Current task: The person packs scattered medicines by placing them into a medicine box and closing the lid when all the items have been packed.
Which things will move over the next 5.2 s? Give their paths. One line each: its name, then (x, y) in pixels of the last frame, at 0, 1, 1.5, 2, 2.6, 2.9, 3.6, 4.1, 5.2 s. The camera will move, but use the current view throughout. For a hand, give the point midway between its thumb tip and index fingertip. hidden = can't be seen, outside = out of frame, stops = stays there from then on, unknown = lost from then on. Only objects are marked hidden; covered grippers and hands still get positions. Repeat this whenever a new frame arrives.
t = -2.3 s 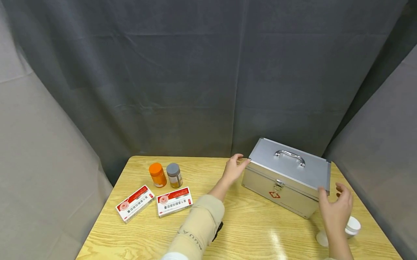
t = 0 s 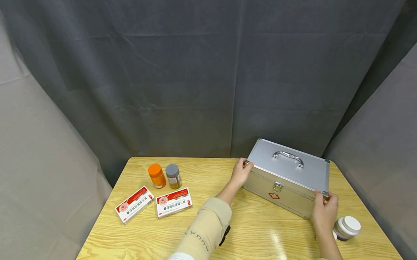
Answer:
silver metal medicine box: (285, 178) (280, 179) (275, 179) (269, 179) (259, 179) (252, 180) (245, 180) (242, 182) (237, 186)
left hand: (256, 161) (251, 167) (246, 170) (240, 172) (231, 175) (225, 177) (218, 179) (215, 181) (209, 186)
right hand: (325, 190) (322, 189) (317, 187) (310, 185) (299, 184) (293, 183) (284, 184) (282, 186) (277, 190)

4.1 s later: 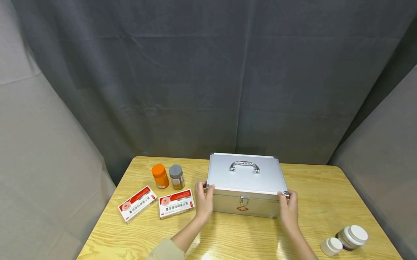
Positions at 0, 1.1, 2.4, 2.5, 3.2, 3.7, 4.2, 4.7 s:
left hand: (218, 183) (212, 188) (211, 185) (212, 185) (213, 185) (213, 184) (214, 180) (214, 174)
right hand: (286, 190) (282, 195) (282, 192) (282, 191) (280, 191) (280, 191) (281, 188) (281, 182)

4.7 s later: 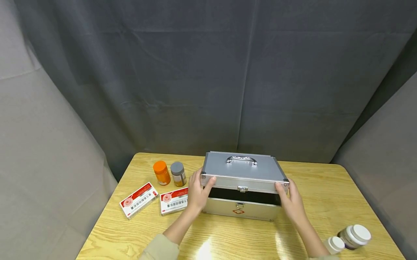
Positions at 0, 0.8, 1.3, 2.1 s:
left hand: (215, 171) (217, 163) (218, 158) (217, 149)
right hand: (284, 180) (284, 170) (283, 163) (285, 159)

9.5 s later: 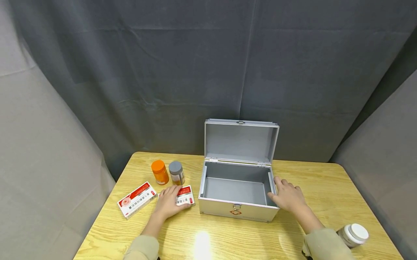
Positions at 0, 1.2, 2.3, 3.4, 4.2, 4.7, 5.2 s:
red and white medicine carton: (177, 198) (176, 198) (175, 193) (184, 180) (202, 174) (214, 173) (224, 173)
left hand: (193, 193) (192, 194) (189, 190) (199, 176) (217, 173) (228, 172) (238, 174)

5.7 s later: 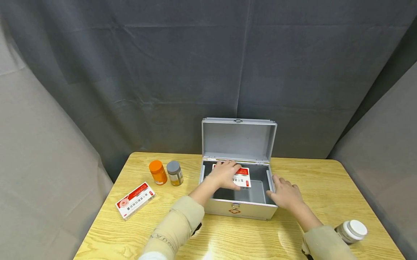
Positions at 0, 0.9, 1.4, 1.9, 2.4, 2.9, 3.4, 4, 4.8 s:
red and white medicine carton: (231, 176) (240, 182) (243, 184) (245, 185) stops
left hand: (246, 176) (253, 183) (256, 185) (259, 186) (259, 189) (259, 190) (255, 189) (256, 187) (260, 189)

